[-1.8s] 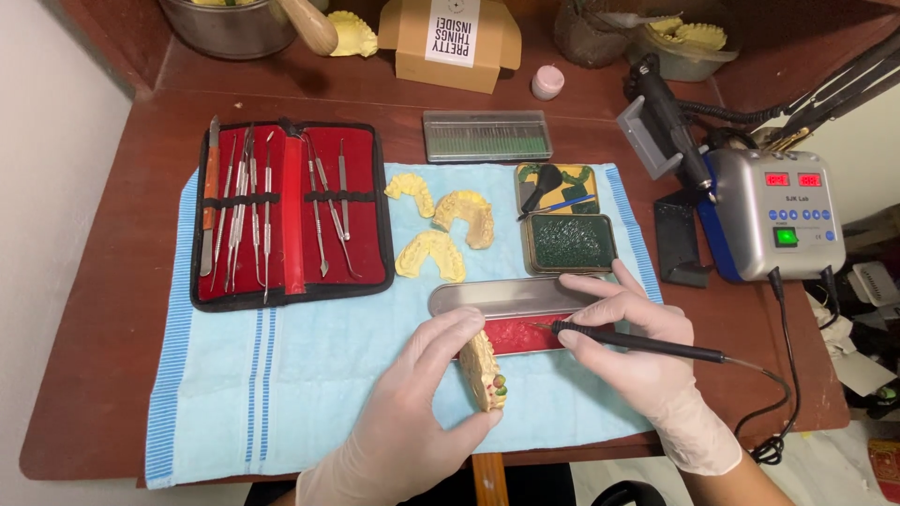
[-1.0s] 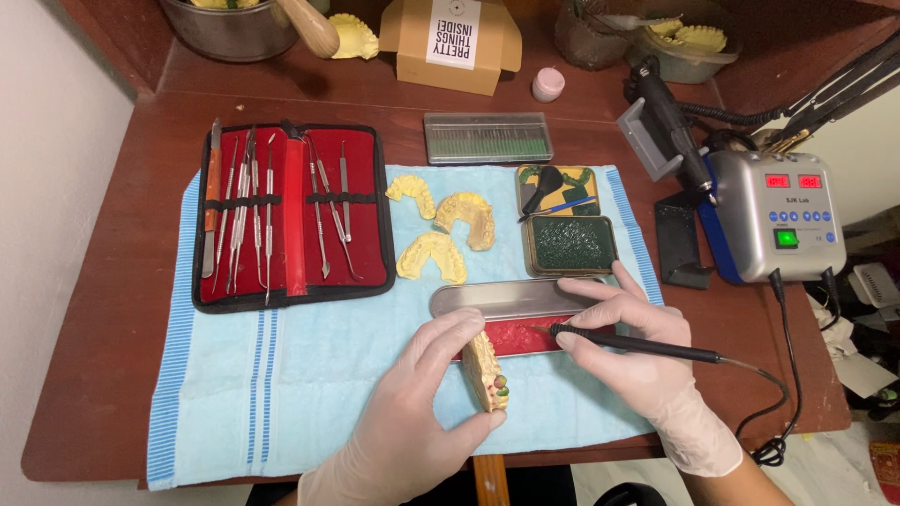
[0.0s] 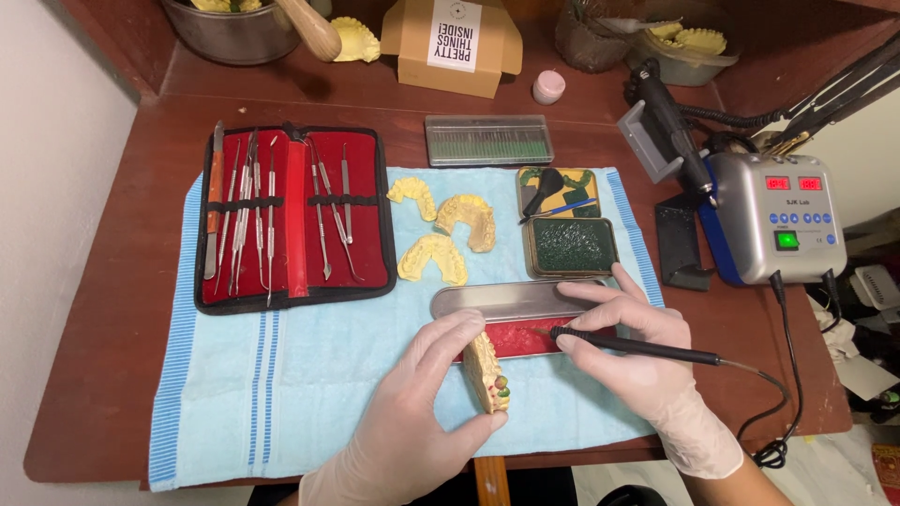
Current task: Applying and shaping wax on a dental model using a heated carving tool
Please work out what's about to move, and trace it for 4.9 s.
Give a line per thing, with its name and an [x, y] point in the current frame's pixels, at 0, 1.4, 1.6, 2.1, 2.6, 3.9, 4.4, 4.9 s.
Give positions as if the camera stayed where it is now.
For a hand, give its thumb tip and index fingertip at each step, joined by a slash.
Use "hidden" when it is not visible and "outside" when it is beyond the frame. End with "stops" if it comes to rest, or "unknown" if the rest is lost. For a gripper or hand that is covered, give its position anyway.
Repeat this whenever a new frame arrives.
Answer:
yellow dental model with green and red wax teeth: [484, 372] [483, 372] [485, 372] [484, 372] [485, 373] [491, 391] stops
black corded heated wax carving pen: [630, 346] [634, 344] [630, 345] [630, 345] [633, 345] [659, 382] stops
left hand: [501, 411]/[479, 322] [500, 411]/[480, 323] [500, 412]/[480, 322] [501, 411]/[480, 322] [500, 411]/[480, 323] [497, 432]/[486, 337] [499, 433]/[488, 345] [496, 431]/[489, 344]
right hand: [559, 339]/[575, 336] [563, 337]/[580, 336] [561, 338]/[578, 339] [560, 340]/[579, 339] [562, 339]/[578, 338] [587, 396]/[597, 380] [585, 411]/[596, 392] [574, 405]/[596, 389]

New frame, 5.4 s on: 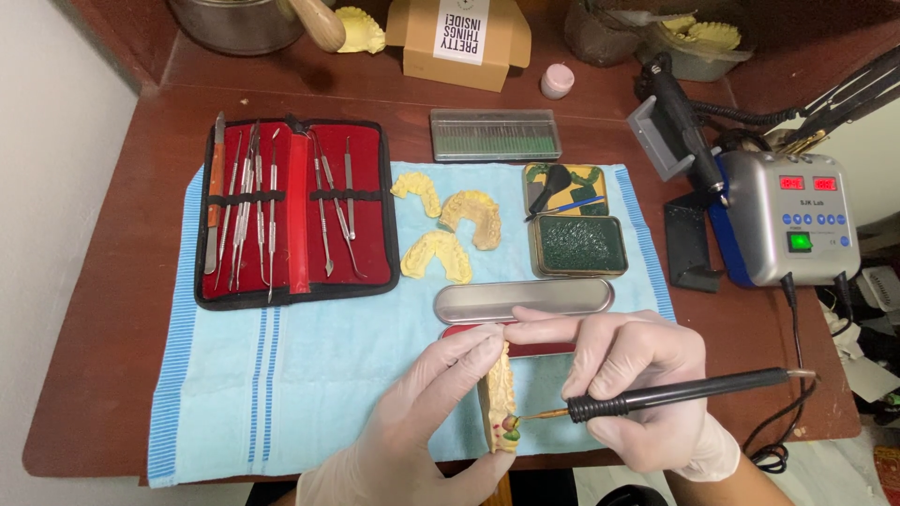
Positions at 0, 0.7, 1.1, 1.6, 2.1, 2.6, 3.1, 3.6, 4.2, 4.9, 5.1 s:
yellow dental model with green and red wax teeth: [498, 396] [499, 397] [500, 397] [501, 397] [498, 391] [482, 384] [479, 380] [480, 378] stops
black corded heated wax carving pen: [669, 394] [668, 392] [669, 390] [670, 388] [679, 351] [644, 346] stops
left hand: [503, 435]/[496, 345] [502, 432]/[496, 345] [504, 434]/[497, 346] [504, 437]/[498, 346] [505, 423]/[497, 348] [523, 434]/[476, 345] [480, 386]/[476, 363] [483, 385]/[476, 363] [484, 380]/[470, 354] stops
right hand: [589, 417]/[602, 398] [579, 409]/[606, 396] [589, 414]/[606, 394] [586, 411]/[608, 392] [590, 344]/[617, 340] [570, 334]/[588, 333] stops

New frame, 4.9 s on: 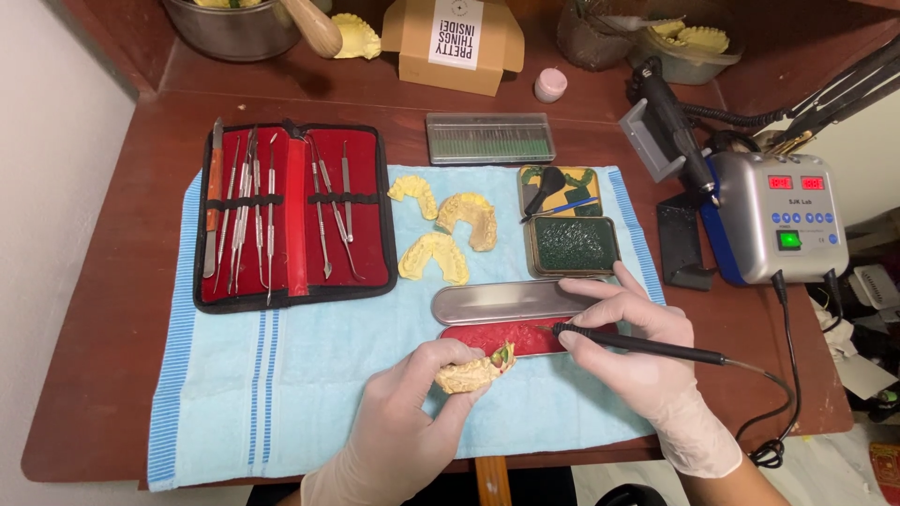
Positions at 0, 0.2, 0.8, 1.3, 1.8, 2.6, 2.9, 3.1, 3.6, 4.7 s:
yellow dental model with green and red wax teeth: [474, 371] [474, 372] [474, 372] [475, 371] [475, 371] [475, 370] [474, 370] [474, 370] [478, 374] [487, 400]
black corded heated wax carving pen: [636, 344] [635, 345] [635, 344] [651, 347] [632, 345] [633, 346] [635, 346] [637, 344] [675, 376] [658, 385]
left hand: [480, 380]/[466, 356] [480, 381]/[468, 355] [481, 382]/[467, 356] [480, 381]/[466, 357] [481, 381]/[467, 357] [480, 380]/[466, 356] [479, 381]/[467, 358] [480, 381]/[466, 358] [483, 383]/[473, 356] [494, 412]/[479, 379]
right hand: [563, 334]/[580, 333] [564, 336]/[581, 335] [564, 335]/[582, 334] [574, 338]/[594, 337] [562, 338]/[577, 337] [563, 338]/[580, 339] [565, 339]/[583, 341] [567, 339]/[585, 338] [596, 367]/[615, 349] [596, 396]/[606, 371]

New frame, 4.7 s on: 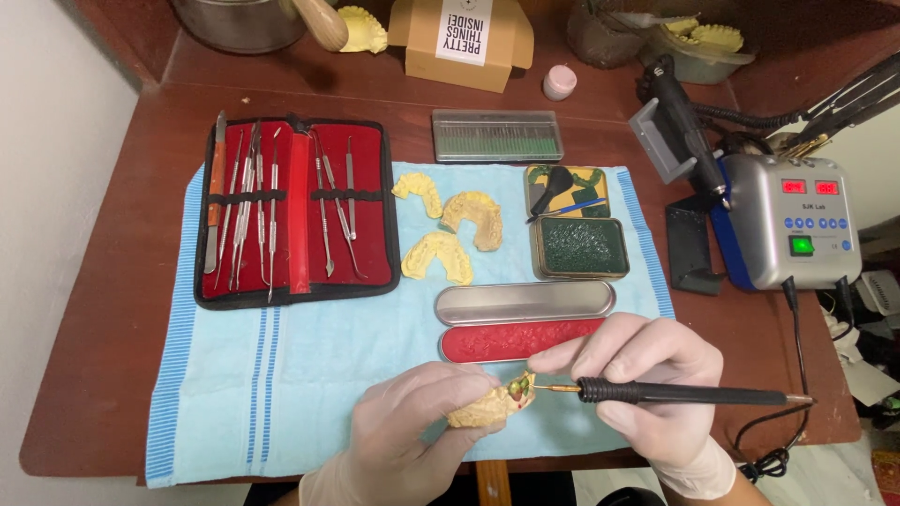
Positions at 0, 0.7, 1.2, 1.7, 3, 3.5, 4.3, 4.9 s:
left hand: [499, 415]/[484, 382] [500, 428]/[464, 402] [499, 428]/[467, 402] [501, 427]/[467, 402] [501, 429]/[468, 405] stops

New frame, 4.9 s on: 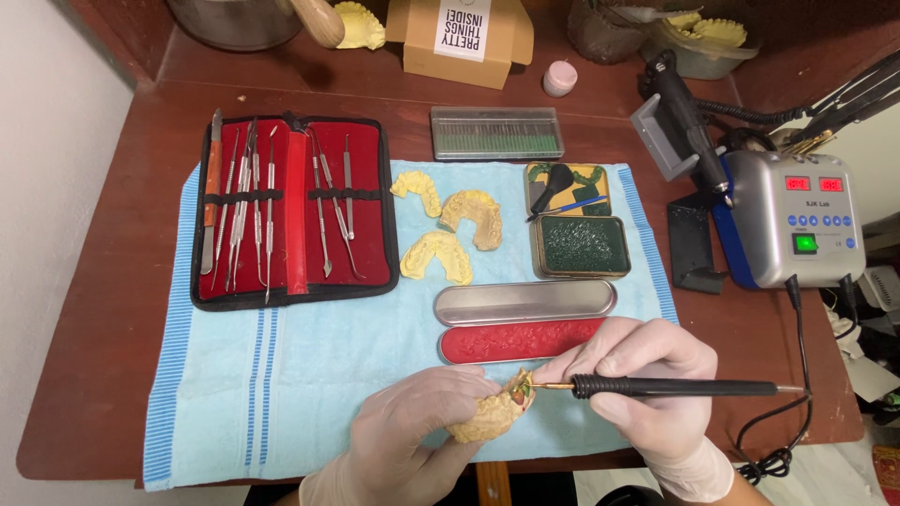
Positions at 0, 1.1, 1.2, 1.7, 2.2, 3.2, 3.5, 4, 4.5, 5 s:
yellow dental model with green and red wax teeth: [492, 412] [492, 413] [492, 414] [482, 397] [479, 374] stops
black corded heated wax carving pen: [662, 387] [668, 392] [668, 391] [694, 364] [651, 358] [642, 359] stops
left hand: [493, 423]/[472, 407] [495, 427]/[471, 406] [494, 426]/[471, 408] [488, 406]/[458, 394] [471, 387]/[462, 378] [470, 380]/[457, 375] stops
right hand: [598, 401]/[609, 372] [595, 402]/[613, 380] [597, 400]/[615, 378] [626, 366]/[639, 343] [581, 345]/[596, 338] [572, 346]/[588, 341] stops

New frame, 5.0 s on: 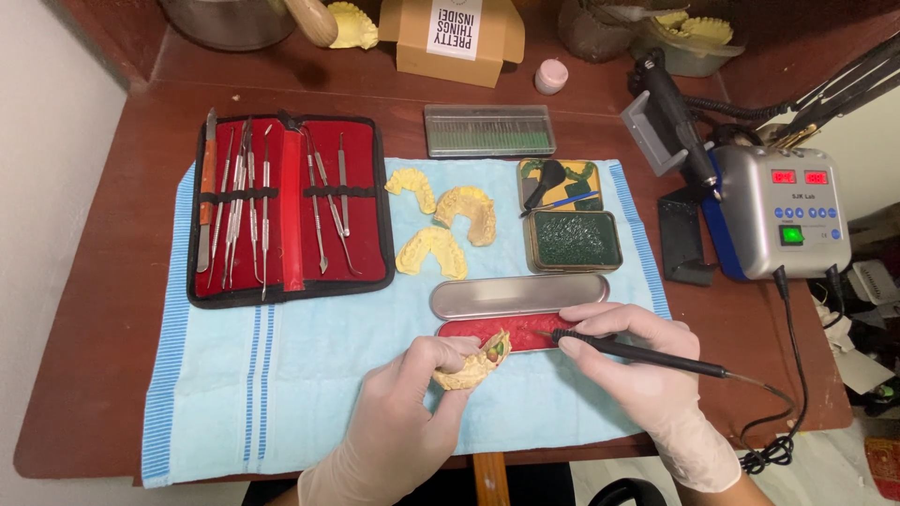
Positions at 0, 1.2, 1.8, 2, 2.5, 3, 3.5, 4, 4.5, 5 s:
black corded heated wax carving pen: [633, 353] [632, 351] [634, 352] [632, 352] [632, 350] [634, 353] [640, 352] [683, 378] [661, 397] [664, 394]
left hand: [464, 374]/[452, 369] [462, 376]/[452, 370] [464, 375]/[452, 370] [463, 377]/[453, 369] [466, 374]/[453, 368] [462, 376]/[452, 370] [464, 374]/[453, 368] [472, 377]/[459, 369] [480, 388]/[463, 375] [485, 390]/[461, 377]
right hand: [564, 341]/[581, 338] [563, 338]/[578, 334] [567, 341]/[583, 336] [564, 342]/[581, 337] [565, 339]/[581, 334] [565, 340]/[583, 337] [570, 342]/[588, 339] [599, 364]/[625, 343] [573, 397]/[593, 372] [575, 392]/[597, 364]

